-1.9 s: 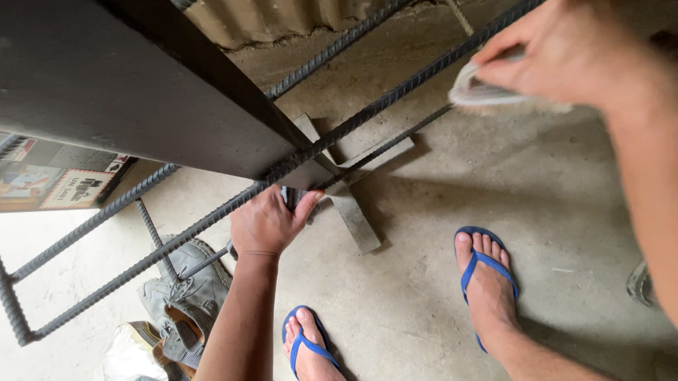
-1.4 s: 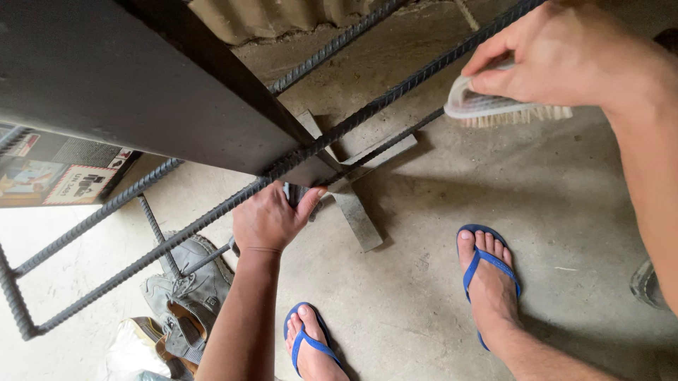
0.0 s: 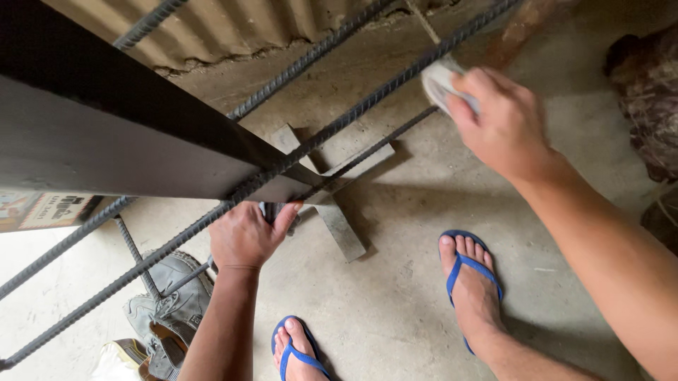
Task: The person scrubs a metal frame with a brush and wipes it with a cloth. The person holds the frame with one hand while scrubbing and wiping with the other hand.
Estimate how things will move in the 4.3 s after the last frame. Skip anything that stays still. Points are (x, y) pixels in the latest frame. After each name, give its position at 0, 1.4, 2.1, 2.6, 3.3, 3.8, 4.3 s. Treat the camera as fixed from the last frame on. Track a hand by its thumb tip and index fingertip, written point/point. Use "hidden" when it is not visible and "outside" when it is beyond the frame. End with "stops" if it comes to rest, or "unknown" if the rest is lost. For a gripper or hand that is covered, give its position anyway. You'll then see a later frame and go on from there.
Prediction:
white scrub brush: (445, 87) (415, 12) (411, 6) (389, 18) (405, 13) (420, 37) (462, 98)
gray cloth: (270, 212) (384, 149) (377, 142) (378, 142) (373, 148) stops
left hand: (298, 206)/(259, 225) (393, 162)/(363, 142) (387, 157)/(354, 137) (389, 151)/(354, 139) (391, 154)/(356, 131) (389, 150)/(356, 133) (389, 156)/(355, 127)
right hand: (435, 79)/(447, 70) outside outside outside outside outside (481, 66)/(479, 66)

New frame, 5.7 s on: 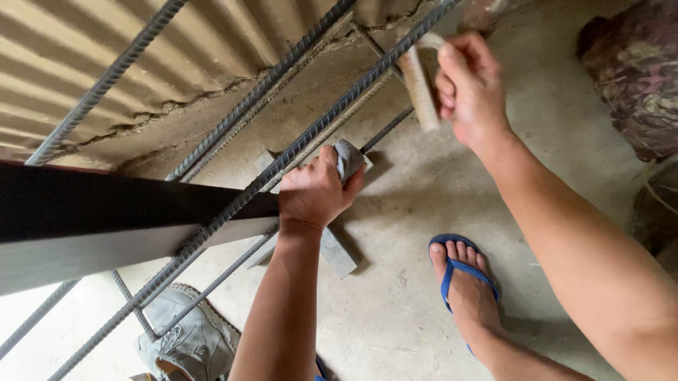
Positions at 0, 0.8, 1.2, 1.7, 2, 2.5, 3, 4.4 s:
white scrub brush: (420, 85) (413, 120) (453, 129) (404, 139) (449, 135) (409, 109) (421, 121) (494, 137)
right hand: (444, 62)/(446, 67) (433, 137)/(437, 117) (457, 155)/(456, 143) (428, 156)/(427, 159) (464, 127)/(460, 118) (418, 97)/(407, 94) (435, 109)/(422, 109) (498, 113)/(495, 102)

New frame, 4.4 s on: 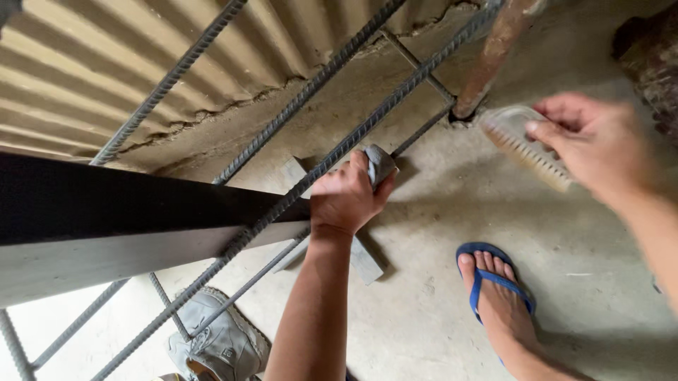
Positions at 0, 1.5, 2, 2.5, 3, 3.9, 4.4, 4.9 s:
white scrub brush: (523, 144) (427, 83) (430, 95) (428, 99) (427, 78) (259, 121) (272, 112) (248, 119)
right hand: (529, 121)/(525, 109) (431, 69)/(424, 71) (428, 71)/(421, 75) (436, 73)/(428, 74) (433, 67)/(429, 64) (254, 128)/(271, 126) (306, 130)/(303, 131) (267, 160)/(273, 157)

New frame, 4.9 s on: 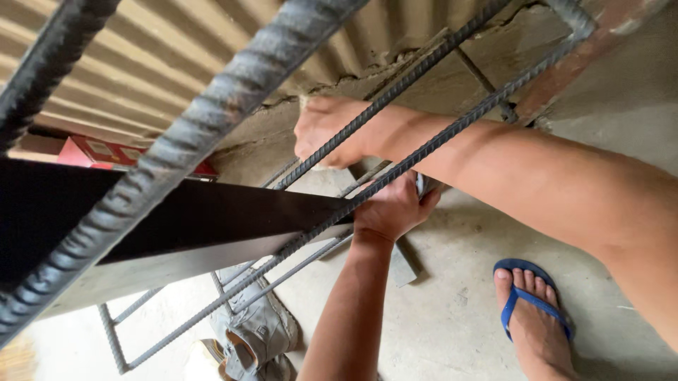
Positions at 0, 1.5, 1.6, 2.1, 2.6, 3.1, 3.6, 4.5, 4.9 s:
white scrub brush: (306, 119) (361, 92) (389, 84) (362, 101) (365, 87) (344, 105) (345, 90) (403, 56) (455, 58)
gray cloth: (426, 184) (421, 173) (419, 169) (419, 175) (418, 178) (426, 182) (424, 179) (427, 184) (420, 178)
left hand: (435, 189)/(405, 169) (431, 181)/(405, 152) (429, 181)/(401, 153) (427, 185)/(400, 153) (430, 190)/(402, 154) (437, 188)/(408, 155) stops
right hand: (320, 160)/(326, 158) (380, 90)/(366, 88) (363, 76)/(358, 66) (360, 87)/(370, 75) (358, 57)/(361, 60) (338, 78)/(344, 78) (339, 70)/(347, 68) (405, 20)/(410, 15) (459, 31)/(473, 32)

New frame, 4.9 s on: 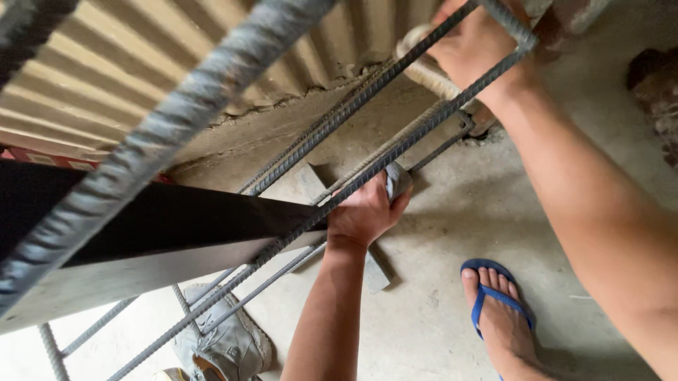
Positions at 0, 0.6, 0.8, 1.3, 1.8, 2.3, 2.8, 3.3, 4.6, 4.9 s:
white scrub brush: (424, 64) (394, 62) (401, 41) (396, 22) (397, 17) (372, 34) (338, 62) (325, 99) (318, 136) (295, 149)
left hand: (412, 189)/(383, 161) (412, 192)/(381, 158) (411, 190)/(380, 157) (415, 189)/(383, 156) (411, 189)/(382, 156) (411, 187)/(381, 158) (412, 188)/(379, 164) (414, 190)/(383, 165) (412, 190)/(382, 177) (411, 188)/(386, 168)
right hand: (426, 38)/(439, 38) (408, 52)/(410, 54) (413, 35)/(416, 41) (421, 10)/(421, 20) outside/(419, 12) (384, 6)/(383, 20) (340, 61)/(344, 65) (330, 90)/(331, 88) (335, 168)/(335, 165) (309, 182)/(312, 177)

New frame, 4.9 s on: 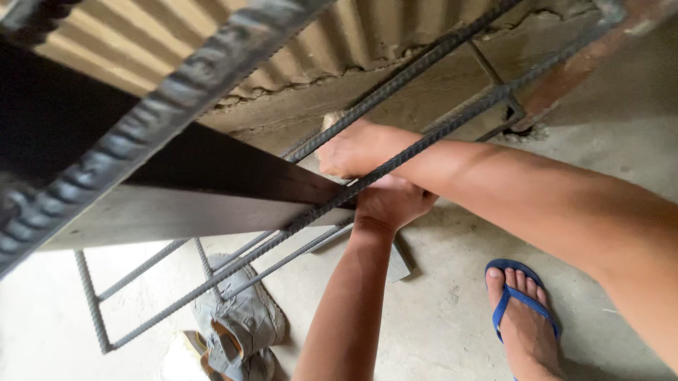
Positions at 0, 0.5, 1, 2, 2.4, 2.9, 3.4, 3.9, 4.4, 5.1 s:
white scrub brush: (331, 127) (325, 135) (311, 120) (279, 133) (300, 137) (325, 142) (350, 73) (393, 79) (449, 60) (453, 38)
gray cloth: hidden hidden hidden (425, 184) (427, 183) (430, 181) (435, 165) (437, 175) stops
left hand: (447, 179)/(423, 156) (447, 182)/(421, 162) (443, 181)/(419, 158) (436, 186)/(412, 163) (431, 183)/(407, 161) (446, 183)/(414, 155) (451, 183)/(418, 157) (445, 184)/(420, 160) (448, 181)/(417, 161) (447, 191)/(418, 173)
right hand: (341, 162)/(344, 158) (332, 166)/(337, 162) (313, 178)/(320, 169) (300, 145)/(314, 140) (276, 155)/(276, 163) (340, 153)/(337, 144) (356, 59)/(365, 51) (378, 53)/(385, 44) (436, 31)/(452, 30) (460, 15)/(471, 24)

